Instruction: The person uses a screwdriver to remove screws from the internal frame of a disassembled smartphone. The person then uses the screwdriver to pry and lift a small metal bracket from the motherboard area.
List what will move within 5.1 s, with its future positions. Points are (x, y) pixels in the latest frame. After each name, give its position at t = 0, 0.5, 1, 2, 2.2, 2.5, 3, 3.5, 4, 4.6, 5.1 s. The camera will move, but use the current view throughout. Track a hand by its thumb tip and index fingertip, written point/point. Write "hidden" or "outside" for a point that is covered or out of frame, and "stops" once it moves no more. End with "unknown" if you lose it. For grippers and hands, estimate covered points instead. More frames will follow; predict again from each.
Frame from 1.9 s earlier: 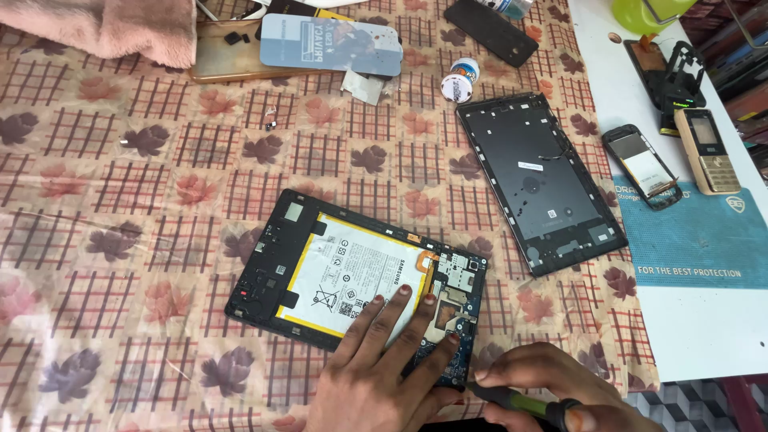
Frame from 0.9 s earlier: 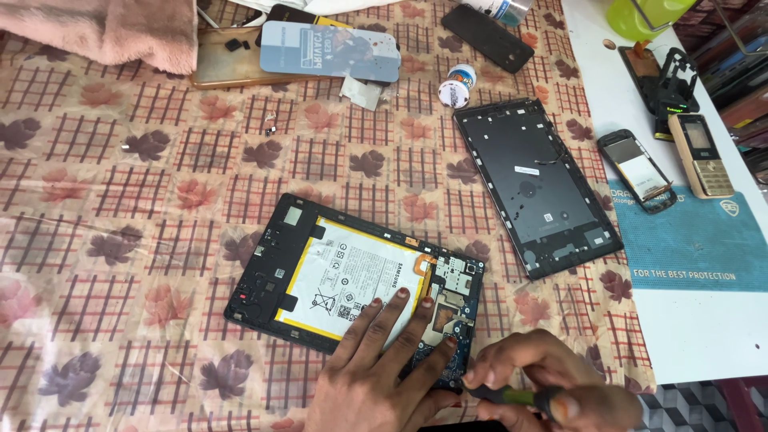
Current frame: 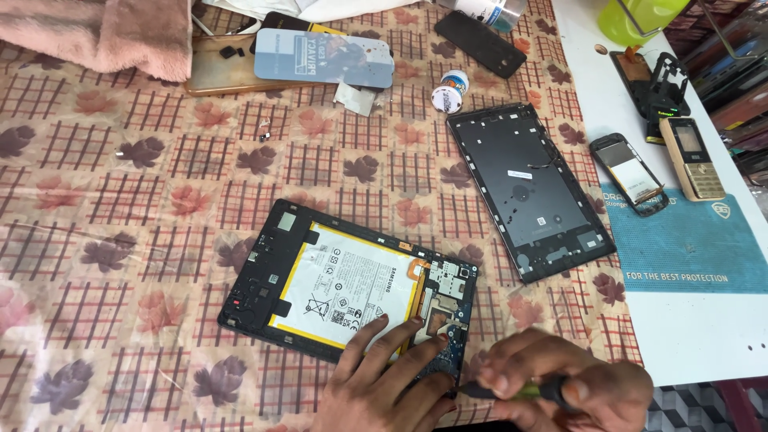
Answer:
green and black screwdriver: (514, 390) (537, 374) (543, 346) (572, 323) (576, 324) (580, 321) (588, 343) (541, 353) (543, 360) (543, 363) (578, 369)
opened tablet with exposed white battery: (349, 296) (349, 296) (349, 296) (356, 295) (356, 295) (364, 294) (369, 301) stops
left hand: (451, 407)/(437, 387) (451, 399)/(431, 389) (444, 386)/(433, 387) (463, 402)/(466, 363) (446, 410)/(470, 363) (459, 393)/(465, 356) (459, 348)/(471, 311) (457, 349)/(463, 328) (459, 350)/(468, 332) (453, 372)/(467, 371) (458, 377)/(463, 374)
right hand: (516, 406)/(565, 375) (549, 401)/(612, 355) (558, 347)/(616, 301) (596, 331)/(652, 284) (597, 333)/(654, 286) (597, 330)/(655, 282) (601, 347)/(657, 319) (534, 363)/(596, 328) (534, 373)/(594, 338) (531, 374)/(583, 341) (584, 383)/(647, 349)

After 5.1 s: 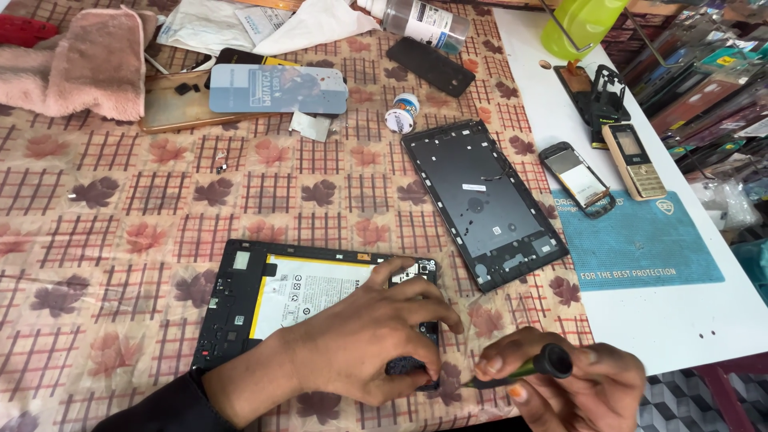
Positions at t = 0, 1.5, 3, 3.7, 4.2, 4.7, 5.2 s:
green and black screwdriver: (518, 370) (505, 218) (467, 214) (467, 220) (463, 211) (463, 223) (460, 221)
left hand: (413, 388)/(418, 385) (428, 306)/(455, 261) (406, 344)/(431, 244) (384, 268)/(413, 234) (386, 270)/(406, 237) (414, 300)/(421, 252) (406, 294)/(410, 272)
right hand: (527, 382)/(574, 344) (505, 224)/(493, 213) (472, 213)/(503, 172) (472, 220)/(503, 184) (457, 230)/(492, 169) (453, 245)/(488, 193) (453, 236)/(485, 187)

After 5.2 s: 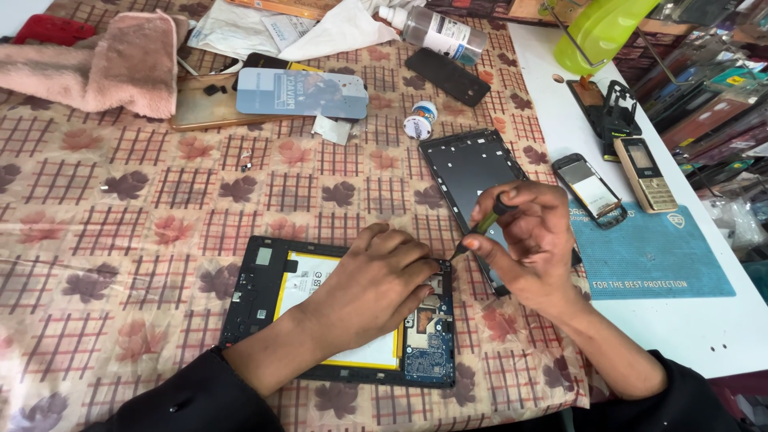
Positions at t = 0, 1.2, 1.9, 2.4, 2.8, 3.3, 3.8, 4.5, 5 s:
green and black screwdriver: (481, 226) (481, 219) (460, 263) (501, 223) (502, 213) (493, 239) (486, 245) (489, 255) (481, 257)
left hand: (425, 296)/(428, 275) (424, 296)/(428, 272) (424, 295)/(421, 274) (428, 308)/(433, 271) (400, 403)/(446, 267) (434, 371)/(436, 224) (431, 371)/(443, 224) (439, 370)/(439, 222) (436, 363)/(440, 225)
right hand: (473, 241)/(508, 194) (478, 234)/(505, 181) (458, 275)/(452, 263) (502, 228)/(491, 218) (498, 238)/(481, 206) (489, 253)/(533, 192) (479, 258)/(511, 214) (467, 275)/(527, 233) (460, 280)/(520, 239)

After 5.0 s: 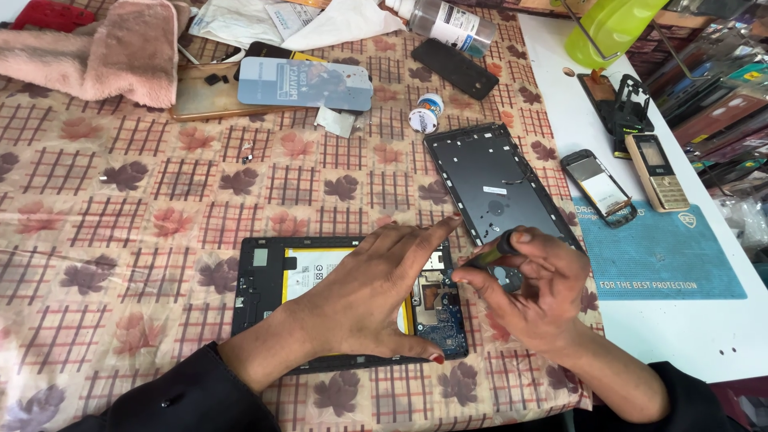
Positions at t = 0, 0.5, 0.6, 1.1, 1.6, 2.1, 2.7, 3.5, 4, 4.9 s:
green and black screwdriver: (490, 254) (490, 247) (491, 246) (493, 246) (491, 243) (506, 241) (466, 293) (514, 219) (540, 279) (500, 264)
left hand: (441, 360)/(448, 221) (440, 344)/(447, 225) (441, 326)/(450, 235) (432, 302)/(444, 278) (431, 299)/(443, 280) (431, 299)/(439, 277) (412, 270)/(423, 253) (421, 282)/(428, 256) (428, 293)/(430, 243) (424, 297)/(431, 244)
right hand: (468, 277)/(530, 237) (485, 262)/(521, 219) (494, 260)/(517, 220) (492, 263)/(517, 223) (497, 255)/(520, 217) (511, 248)/(553, 210) (481, 296)/(454, 281) (534, 235)/(514, 212) (527, 300)/(523, 273) (490, 277)/(500, 244)

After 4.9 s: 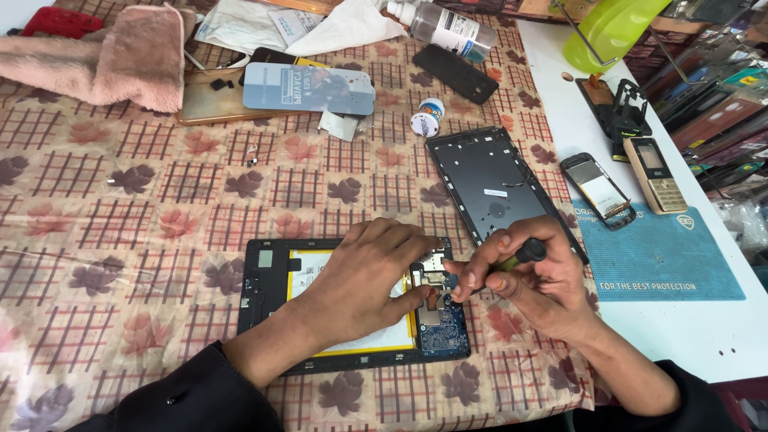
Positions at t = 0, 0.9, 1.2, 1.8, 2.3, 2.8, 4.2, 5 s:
green and black screwdriver: (502, 265) (484, 270) (486, 267) (512, 251) (469, 294) (456, 298) (453, 298) (449, 298)
left hand: (426, 298)/(433, 245) (429, 296)/(434, 245) (428, 297)/(430, 254) (430, 306)/(436, 288) (432, 303)/(434, 274) stops
right hand: (492, 278)/(502, 245) (492, 292)/(515, 249) (487, 292)/(520, 237) (521, 256)/(558, 215) (458, 310)/(458, 299) (461, 311)/(456, 291) (465, 303)/(457, 283) (474, 298)/(457, 283)

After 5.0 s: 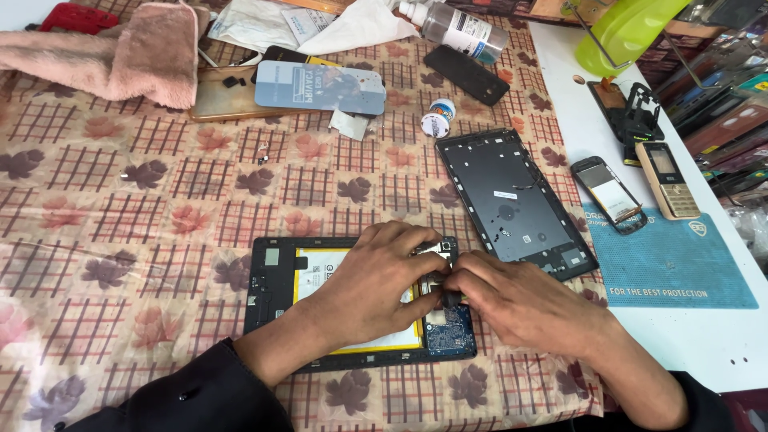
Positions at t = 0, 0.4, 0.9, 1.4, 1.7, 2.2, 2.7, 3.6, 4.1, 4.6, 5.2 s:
green and black screwdriver: (454, 299) (458, 302) (496, 245) (529, 208) (509, 270) (470, 283) (471, 297) (474, 290) (483, 276) (507, 248) (494, 236)
left hand: (436, 303)/(438, 272) (433, 301)/(438, 272) (440, 302)/(441, 274) (430, 360)/(449, 273) (426, 368)/(453, 273) (430, 368)/(450, 257) (429, 369)/(448, 246) (439, 366)/(456, 242) (433, 327)/(447, 241) (423, 330)/(419, 322) (418, 329)/(427, 313)
right hand: (479, 299)/(462, 283) (465, 314)/(459, 290) (501, 258)/(497, 233) (536, 229)/(517, 206) (505, 287)/(552, 234) (464, 307)/(503, 258) (462, 320)/(484, 283) (477, 307)/(499, 268) (492, 290)/(524, 249) (508, 261)/(537, 208) (501, 251)/(515, 205)

